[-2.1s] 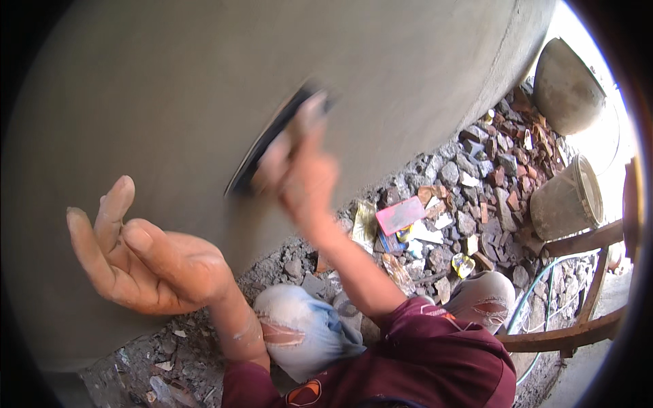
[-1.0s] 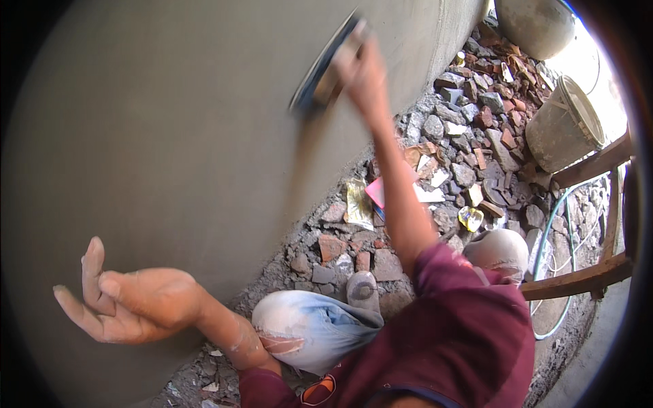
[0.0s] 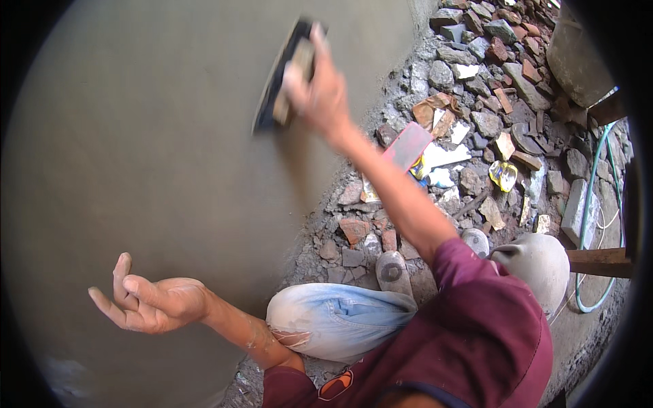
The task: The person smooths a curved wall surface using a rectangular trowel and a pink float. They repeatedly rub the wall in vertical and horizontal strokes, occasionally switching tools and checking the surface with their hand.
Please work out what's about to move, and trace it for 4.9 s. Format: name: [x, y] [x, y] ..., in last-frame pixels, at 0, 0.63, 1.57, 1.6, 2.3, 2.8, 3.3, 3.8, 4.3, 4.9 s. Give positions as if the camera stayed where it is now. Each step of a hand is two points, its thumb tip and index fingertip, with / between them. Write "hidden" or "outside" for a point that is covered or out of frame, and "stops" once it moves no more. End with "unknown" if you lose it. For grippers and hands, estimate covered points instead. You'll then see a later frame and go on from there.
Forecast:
black rectangular trowel with wooden handle: [286, 76] [334, 35] [267, 235] [268, 241] [285, 201] [286, 230] [318, 141] [348, 147] [363, 163] [230, 156]
pink float with wooden handle: [406, 148] [406, 148] [406, 148] [406, 148] [406, 148] [406, 148] [406, 148] [406, 148] [405, 153] [404, 54]
left hand: [131, 281]/[100, 286] [143, 248]/[101, 248] [143, 258]/[93, 258] [146, 254]/[97, 255] [157, 230]/[106, 223] [159, 227]/[107, 216] [166, 232]/[126, 215] [365, 177]/[315, 114] [373, 185]/[343, 142] [206, 173]/[218, 130]
right hand: [285, 81]/[315, 38] [333, 32]/[362, 9] [268, 229]/[276, 187] [270, 231]/[279, 189] [286, 206]/[301, 169] [284, 227]/[295, 191] [317, 142]/[334, 110] [356, 147]/[358, 109] [399, 154]/[419, 158] [433, 56]/[400, 44]

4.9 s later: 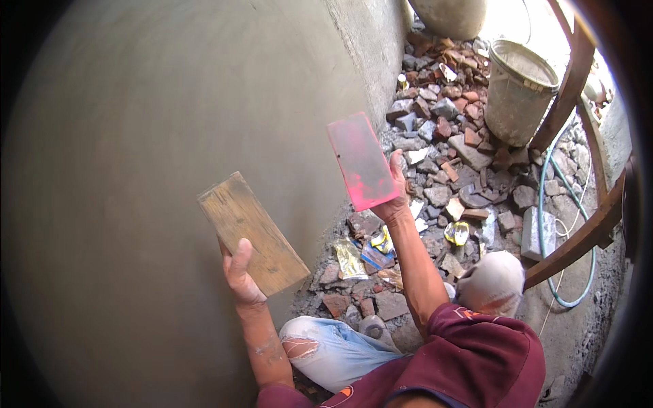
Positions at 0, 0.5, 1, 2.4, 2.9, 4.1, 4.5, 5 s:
black rectangular trowel with wooden handle: [253, 235] [331, 224] [303, 164] [201, 282] [310, 241] [337, 236] [334, 233] [350, 230]
pink float with wooden handle: [363, 161] [348, 117] [351, 159] [172, 68] [179, 65] [255, 31] [223, 23] outside
left hand: [239, 244]/[243, 216] [324, 227]/[305, 192] [303, 166]/[285, 129] [209, 293]/[175, 286] [312, 248]/[296, 226] [335, 244]/[330, 216] [337, 237]/[334, 211] [349, 234]/[350, 208]
right hand: [383, 160]/[361, 153] [366, 113]/[363, 103] [364, 151]/[354, 134] [180, 51]/[197, 16] [202, 47]/[210, 8] [267, 26]/outside [234, 1]/outside outside

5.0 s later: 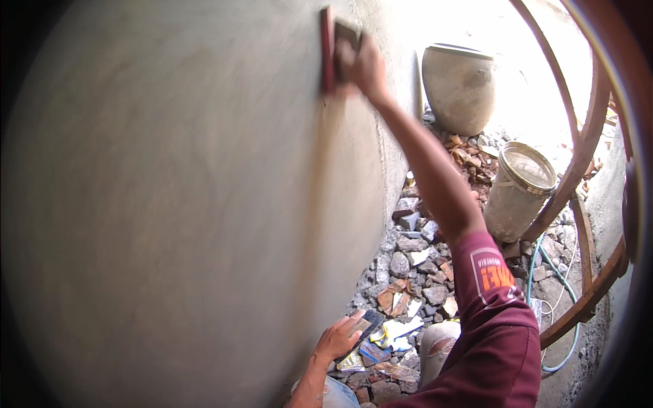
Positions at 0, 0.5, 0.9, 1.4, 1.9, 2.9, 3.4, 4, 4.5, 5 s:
black rectangular trowel with wooden handle: [361, 329] [357, 338] [356, 333] [361, 333] [356, 345] [355, 359] [340, 370] [343, 378] [323, 366] [312, 375]
pink float with wooden handle: [337, 51] [361, 103] [318, 172] [300, 190] [315, 209] [314, 256] [324, 258] [330, 288] [368, 311] [386, 291]
left hand: [359, 333]/[362, 310] [358, 340]/[361, 315] [357, 336]/[360, 314] [359, 334]/[364, 313] [354, 347]/[359, 326] [352, 362]/[357, 345] [338, 370]/[339, 353] [340, 378]/[343, 362] [322, 368]/[306, 345] [312, 378]/[292, 357]
right hand: [338, 46]/[357, 34] [363, 99]/[378, 92] [325, 173]/[346, 144] [312, 197]/[334, 163] [329, 204]/[351, 177] [324, 249]/[348, 225] [333, 251]/[354, 231] [338, 285]/[358, 262] [377, 304]/[369, 302] [394, 286]/[385, 287]

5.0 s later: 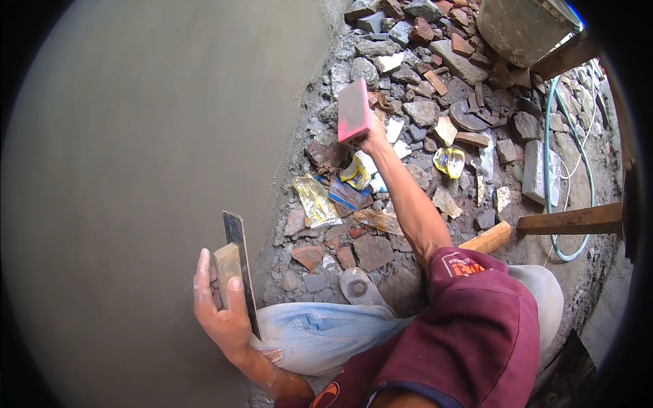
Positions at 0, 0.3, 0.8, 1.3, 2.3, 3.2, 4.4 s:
black rectangular trowel with wooden handle: [235, 273] [241, 264] [248, 263] [284, 234] [313, 190] [315, 183] [312, 189]
pink float with wooden handle: [353, 110] [338, 90] [340, 86] outside hidden hidden hidden
left hand: [233, 280]/[203, 253] [239, 268]/[212, 240] [248, 265]/[221, 237] [287, 233]/[276, 201] [312, 189]/[312, 163] [314, 184]/[316, 158] [312, 184]/[313, 162]
right hand: [362, 102]/[351, 104] [348, 80]/[340, 86] [349, 80]/[340, 80] outside unknown

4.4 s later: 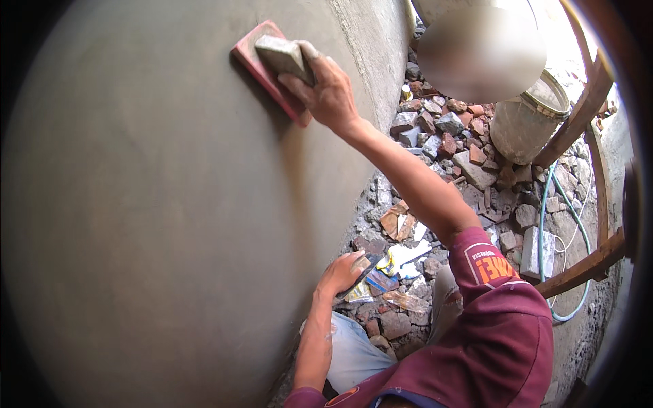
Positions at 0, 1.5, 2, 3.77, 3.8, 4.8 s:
black rectangular trowel with wooden handle: [358, 271] [353, 284] [353, 283] [356, 280] [356, 281] [350, 292]
pink float with wooden handle: [274, 69] [340, 125] [276, 67] [310, 33] [305, 46] [379, 190]
left hand: [359, 268]/[361, 252] [355, 281]/[357, 262] [357, 279]/[355, 262] [358, 279]/[358, 262] [358, 280]/[358, 263] [349, 289]/[351, 272]
right hand: [280, 84]/[296, 49] [349, 123]/[349, 106] [283, 77]/[298, 47] [313, 31]/[325, 15] [312, 51]/[323, 31] [384, 185]/[379, 187]

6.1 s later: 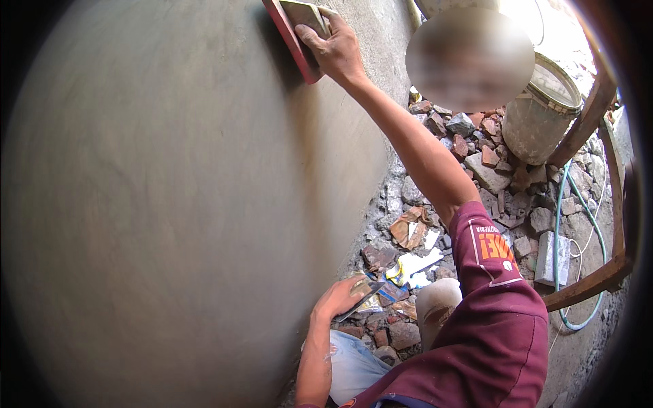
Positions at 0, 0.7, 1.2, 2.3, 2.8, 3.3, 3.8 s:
pink float with wooden handle: [300, 31] [347, 61] [301, 32] [258, 37] [254, 10] outside outside
right hand: [297, 33]/[316, 14] [338, 61]/[354, 54] [300, 22]/[320, 14] [262, 32]/[278, 8] [252, 5]/outside outside outside

